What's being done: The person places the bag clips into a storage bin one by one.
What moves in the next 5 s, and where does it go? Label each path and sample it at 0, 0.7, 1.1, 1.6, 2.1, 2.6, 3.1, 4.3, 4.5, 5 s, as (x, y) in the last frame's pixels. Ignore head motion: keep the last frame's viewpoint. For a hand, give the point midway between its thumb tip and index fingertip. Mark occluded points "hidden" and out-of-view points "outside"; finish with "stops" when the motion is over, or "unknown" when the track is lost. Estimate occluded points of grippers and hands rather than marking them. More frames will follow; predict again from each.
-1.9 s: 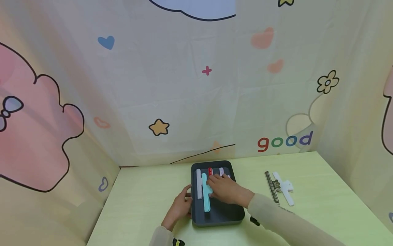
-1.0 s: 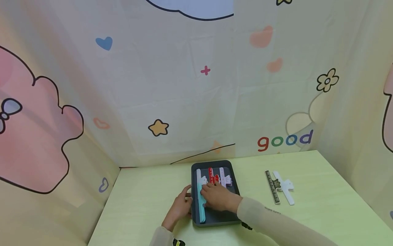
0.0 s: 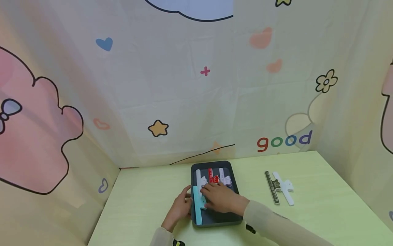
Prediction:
dark gray patterned bag clip: (273, 187) (273, 187) (273, 187) (273, 187) (273, 187) (273, 187) (272, 187) (267, 184) (266, 183) (258, 177)
right hand: (204, 193) (214, 187) (227, 181) (247, 176) (262, 175) (271, 176) (269, 180) (267, 178) (266, 177) (258, 173)

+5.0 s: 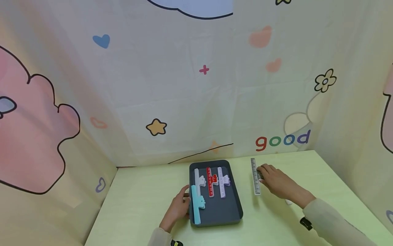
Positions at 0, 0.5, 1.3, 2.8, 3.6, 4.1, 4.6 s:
dark gray patterned bag clip: (256, 176) (248, 174) (232, 178) (214, 200) (211, 203) stops
right hand: (257, 172) (249, 169) (234, 174) (217, 192) (213, 195) (215, 193) (222, 187)

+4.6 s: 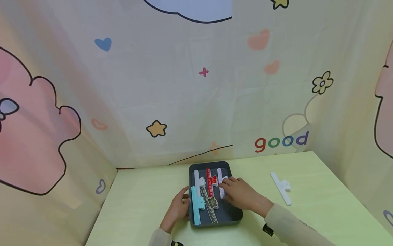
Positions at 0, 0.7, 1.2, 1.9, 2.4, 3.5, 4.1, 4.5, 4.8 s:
large white bag clip: (282, 188) (282, 188) (282, 188) (282, 188) (280, 187) (273, 183) (263, 182) (255, 181) (249, 180)
right hand: (222, 188) (247, 176) (265, 172) (278, 178) (279, 181) (274, 179) (264, 176) (257, 175) (251, 174)

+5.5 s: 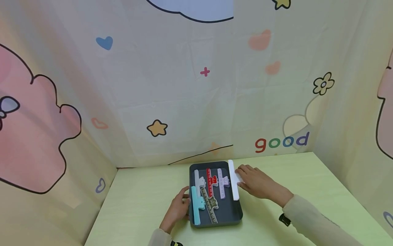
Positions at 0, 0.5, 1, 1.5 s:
large white bag clip: (234, 180) (224, 188) (221, 194) (220, 199)
right hand: (236, 175) (227, 182) (223, 187) (222, 191)

